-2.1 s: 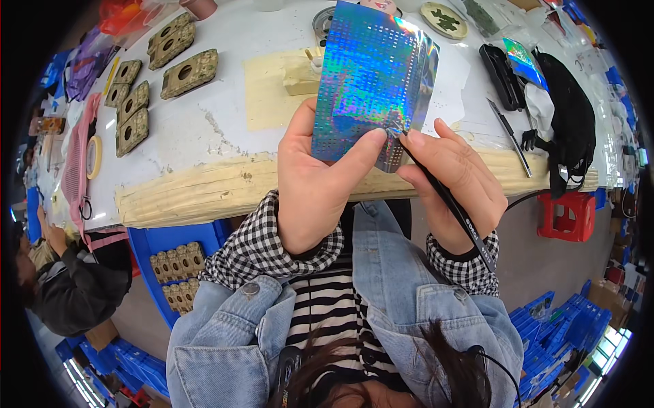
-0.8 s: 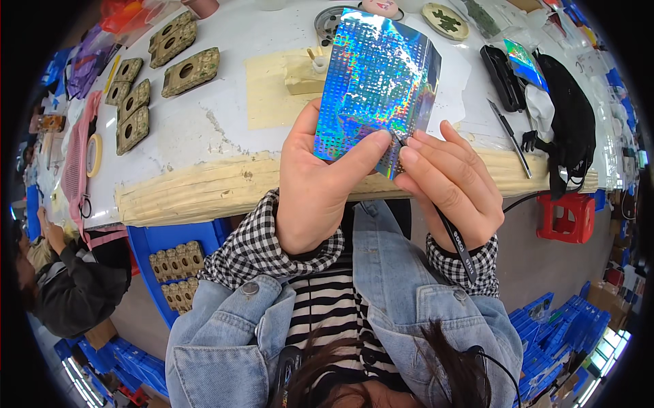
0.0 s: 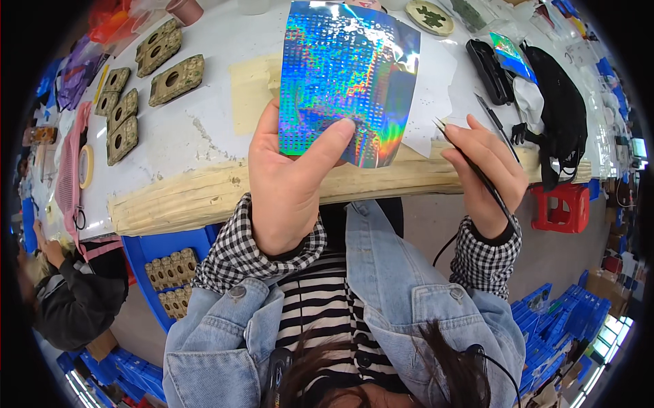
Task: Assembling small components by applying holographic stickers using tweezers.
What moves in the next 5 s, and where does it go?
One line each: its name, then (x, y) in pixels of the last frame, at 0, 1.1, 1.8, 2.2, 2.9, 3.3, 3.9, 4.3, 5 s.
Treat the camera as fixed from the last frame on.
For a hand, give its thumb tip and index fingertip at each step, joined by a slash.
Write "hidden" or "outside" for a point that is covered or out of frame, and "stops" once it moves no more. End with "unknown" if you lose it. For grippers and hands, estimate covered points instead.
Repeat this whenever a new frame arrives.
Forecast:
holographic sticker sheet: (345, 84) (345, 87) (367, 89) (364, 91) (359, 92) (360, 97) (361, 95) (361, 95) (349, 87)
black tweezers: (480, 175) (498, 155) (446, 207) (445, 206) (449, 201) (430, 215) (434, 216) (434, 216) (478, 159)
left hand: (348, 122)/(330, 93) (343, 127)/(324, 97) (362, 137)/(344, 104) (365, 136)/(331, 100) (363, 136)/(330, 100) (361, 133)/(335, 101) (364, 133)/(335, 100) (364, 134)/(335, 101) (336, 127)/(310, 92)
right hand: (445, 152)/(452, 127) (458, 137)/(458, 122) (387, 192)/(395, 150) (387, 187)/(393, 150) (389, 179)/(393, 146) (378, 186)/(384, 155) (381, 188)/(389, 153) (381, 190)/(388, 156) (440, 145)/(443, 126)

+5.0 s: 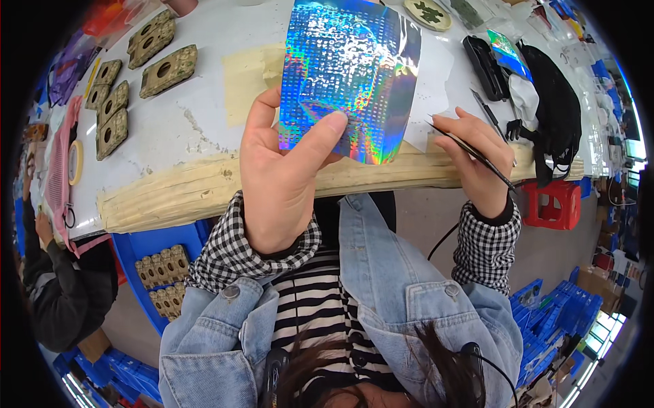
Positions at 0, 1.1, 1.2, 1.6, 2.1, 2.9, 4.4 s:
holographic sticker sheet: (347, 78) (346, 80) (346, 80) (349, 81) (348, 82) (360, 82) (417, 152)
black tweezers: (475, 154) (466, 153) (463, 159) (479, 152) (479, 146) (447, 209) (503, 144)
left hand: (334, 117)/(307, 82) (331, 117)/(306, 82) (331, 118)/(307, 82) (332, 116)/(307, 82) (333, 118)/(306, 81) (350, 123)/(322, 92) (350, 171)/(369, 164)
right hand: (436, 139)/(440, 120) (431, 146)/(441, 132) (429, 150)/(439, 135) (441, 145)/(446, 131) (442, 131)/(443, 122) (393, 203)/(405, 148) (513, 122)/(486, 124)

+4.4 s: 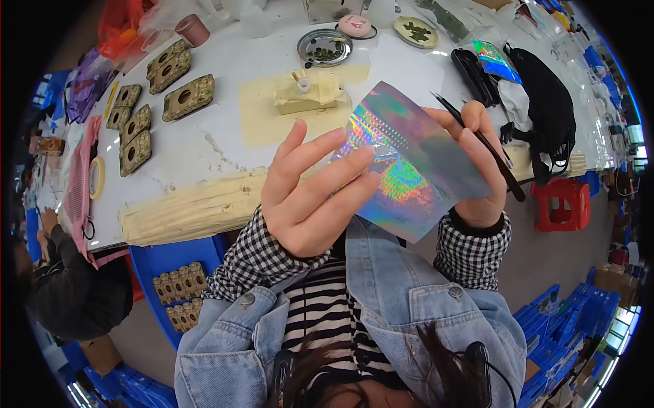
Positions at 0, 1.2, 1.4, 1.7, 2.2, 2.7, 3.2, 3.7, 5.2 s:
holographic sticker sheet: (409, 161) (383, 155) (380, 157) (379, 156) (381, 157) (388, 161) (391, 117) (383, 123) (374, 140)
black tweezers: (486, 145) (483, 147) (479, 145) (477, 142) (479, 141) (486, 142) (506, 148) (498, 161) (437, 206)
left hand: (353, 183)/(368, 175) (330, 183)/(350, 172) (336, 180)/(346, 172) (339, 177)/(345, 172) (332, 177)/(344, 171) (330, 183)/(350, 174) (363, 169)/(357, 146) (363, 168)/(337, 121) (367, 157)/(342, 126)
right hand: (493, 123)/(469, 129) (438, 138)/(465, 127) (435, 136)/(461, 125) (432, 130)/(458, 122) (436, 129)/(461, 123) (446, 126)/(470, 122) (508, 114)/(486, 114) (503, 133)/(490, 123) (392, 195)/(403, 162)

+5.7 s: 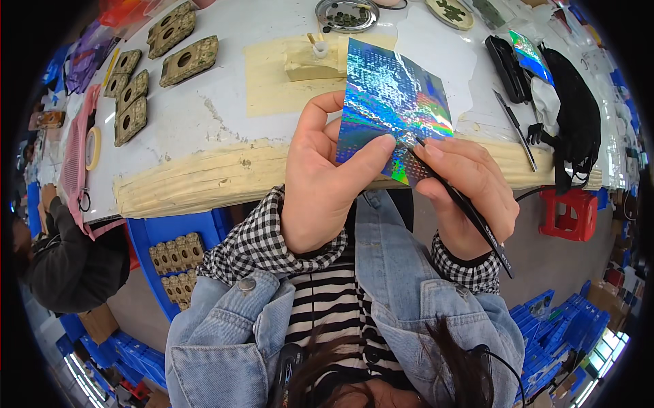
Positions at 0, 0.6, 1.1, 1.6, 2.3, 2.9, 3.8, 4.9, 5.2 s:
holographic sticker sheet: (394, 108) (393, 108) (392, 108) (390, 101) (387, 108) (316, 82) (290, 79) (221, 76) (113, 93)
black tweezers: (463, 204) (458, 207) (440, 216) (441, 216) (469, 202) (492, 161) (491, 146) (492, 162) (477, 172)
right hand: (411, 183)/(430, 150) (407, 179)/(425, 147) (397, 189)/(407, 163) (397, 193)/(406, 165) (417, 184)/(434, 149) (455, 136)/(461, 119) (453, 134)/(460, 123) (464, 142)/(467, 118) (448, 153)/(452, 126)

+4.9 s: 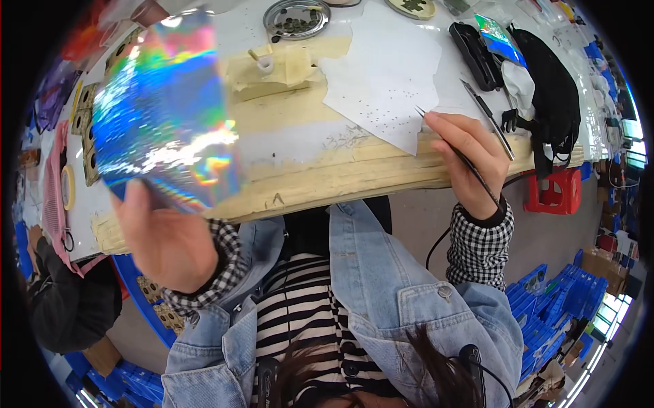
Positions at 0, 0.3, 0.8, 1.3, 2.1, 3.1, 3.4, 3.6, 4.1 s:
holographic sticker sheet: (166, 117) (73, 144) (77, 137) (76, 136) (76, 137) (78, 135) (86, 129) (95, 131) (102, 143)
black tweezers: (463, 158) (447, 171) (441, 169) (441, 168) (444, 168) (453, 160) (479, 154) (486, 154) (495, 173)
left hand: (125, 204)/(120, 152) (65, 200)/(58, 184) (64, 187)/(61, 175) (63, 188)/(63, 175) (62, 189)/(65, 177) (66, 188)/(66, 178) (75, 174)/(76, 157) (86, 175)/(86, 155) (104, 195)/(102, 169)
right hand: (431, 141)/(431, 115) (415, 154)/(416, 126) (410, 162)/(410, 129) (410, 163)/(409, 129) (413, 163)/(412, 130) (420, 155)/(424, 122) (453, 140)/(459, 117) (464, 135)/(468, 115) (471, 148)/(471, 126)

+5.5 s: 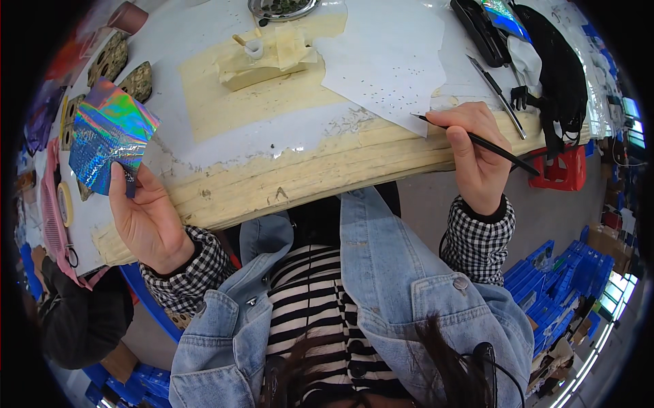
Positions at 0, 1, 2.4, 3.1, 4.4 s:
holographic sticker sheet: hidden (136, 120) (110, 37) outside (410, 3)
black tweezers: (480, 141) (489, 144) (523, 163) (552, 21) (516, 45)
right hand: (444, 127)/(436, 117) (468, 130)/(453, 112) (506, 141)/(502, 107) (574, 28)/(555, 19) (513, 36)/(516, 29)

